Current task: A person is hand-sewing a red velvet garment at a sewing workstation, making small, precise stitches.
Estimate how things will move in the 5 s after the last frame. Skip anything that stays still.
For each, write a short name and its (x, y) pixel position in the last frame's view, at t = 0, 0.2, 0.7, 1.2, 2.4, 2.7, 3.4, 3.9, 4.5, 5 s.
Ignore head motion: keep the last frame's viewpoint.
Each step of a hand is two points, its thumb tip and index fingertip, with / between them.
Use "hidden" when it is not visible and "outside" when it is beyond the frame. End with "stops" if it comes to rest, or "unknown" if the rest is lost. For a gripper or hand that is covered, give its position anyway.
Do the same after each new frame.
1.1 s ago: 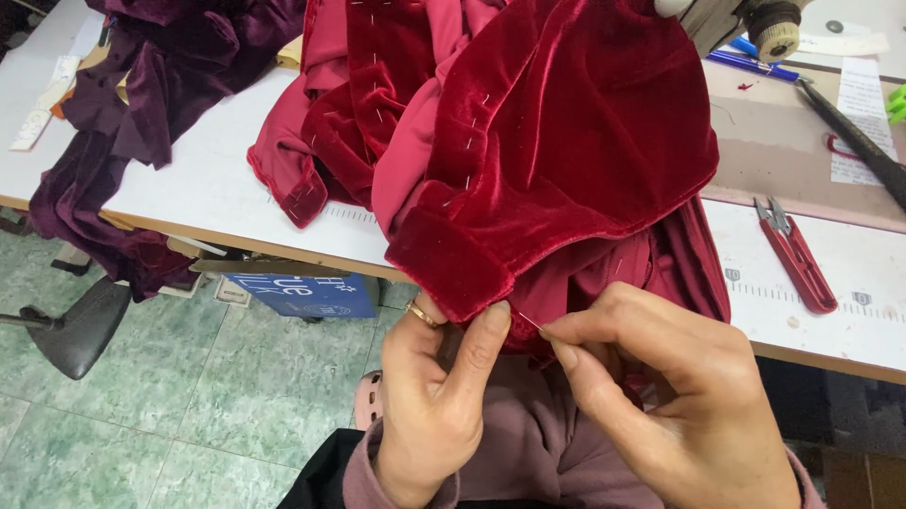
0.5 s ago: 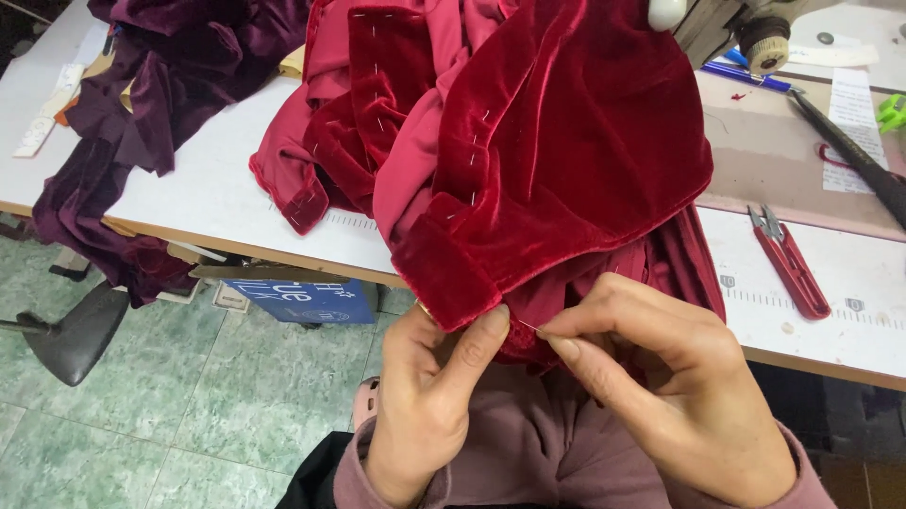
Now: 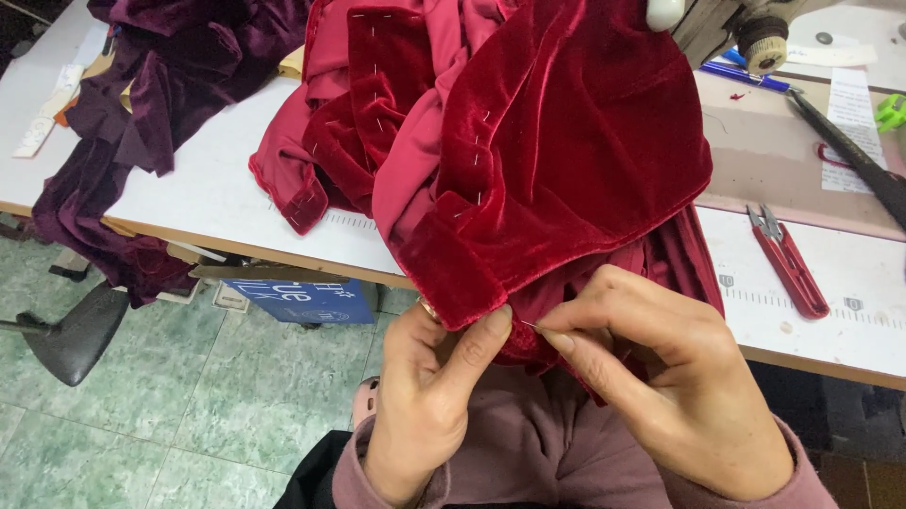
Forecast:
red velvet garment: (517, 167) (515, 169) (511, 169) (454, 161) (480, 168) (476, 171) (476, 171) (472, 165) (471, 173) (472, 176)
sewing needle with red thread: (529, 324) (531, 326) (516, 326) (435, 302) hidden hidden (590, 288) (491, 338) hidden hidden
left hand: (507, 316)/(524, 304) (507, 317)/(528, 305) (500, 328)/(503, 316) (439, 304)/(450, 296) (457, 304)/(460, 304) (447, 301)/(455, 308) (451, 307)/(452, 311) (455, 310)/(462, 298) (443, 308)/(453, 299) (449, 303)/(458, 302)
right hand: (553, 339)/(541, 340) (557, 336)/(540, 338) (536, 344)/(530, 337) (372, 139)/(310, 44) (490, 318)/(479, 316) (668, 286)/(676, 281) (617, 312)/(611, 279) (506, 349)/(508, 346) (625, 325)/(621, 323) (583, 340)/(591, 332)

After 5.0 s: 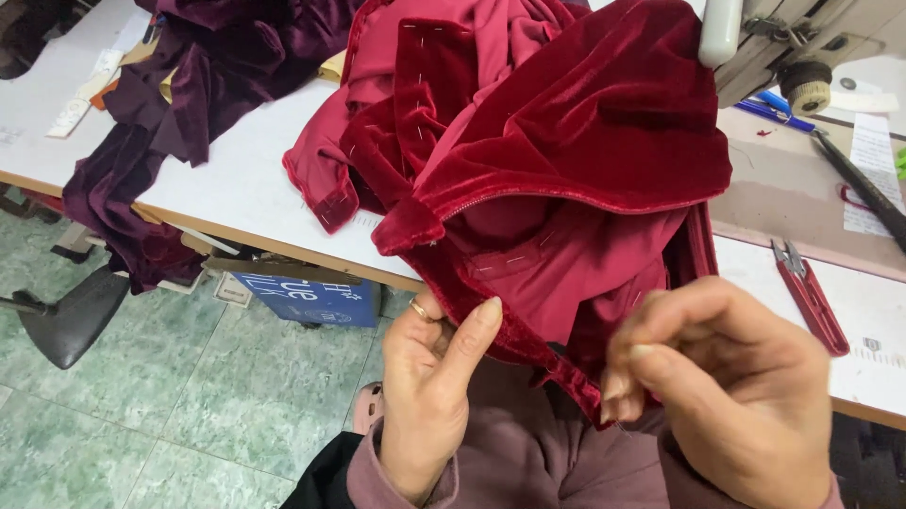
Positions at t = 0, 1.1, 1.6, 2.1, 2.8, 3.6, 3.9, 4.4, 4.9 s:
sewing needle with red thread: hidden (509, 304) (506, 301) (615, 308) (541, 327) (534, 330) stops
left hand: (493, 308)/(498, 308) (510, 326)/(519, 307) (499, 315)/(500, 324) (503, 314)/(508, 319) (506, 317)/(517, 303) (508, 320)/(515, 315) (510, 323)/(518, 306) stops
right hand: (628, 353)/(638, 345) (513, 309)/(527, 324) (514, 306)/(531, 311) (603, 327)/(630, 240) (556, 363)/(553, 358) (557, 359)/(544, 356) stops

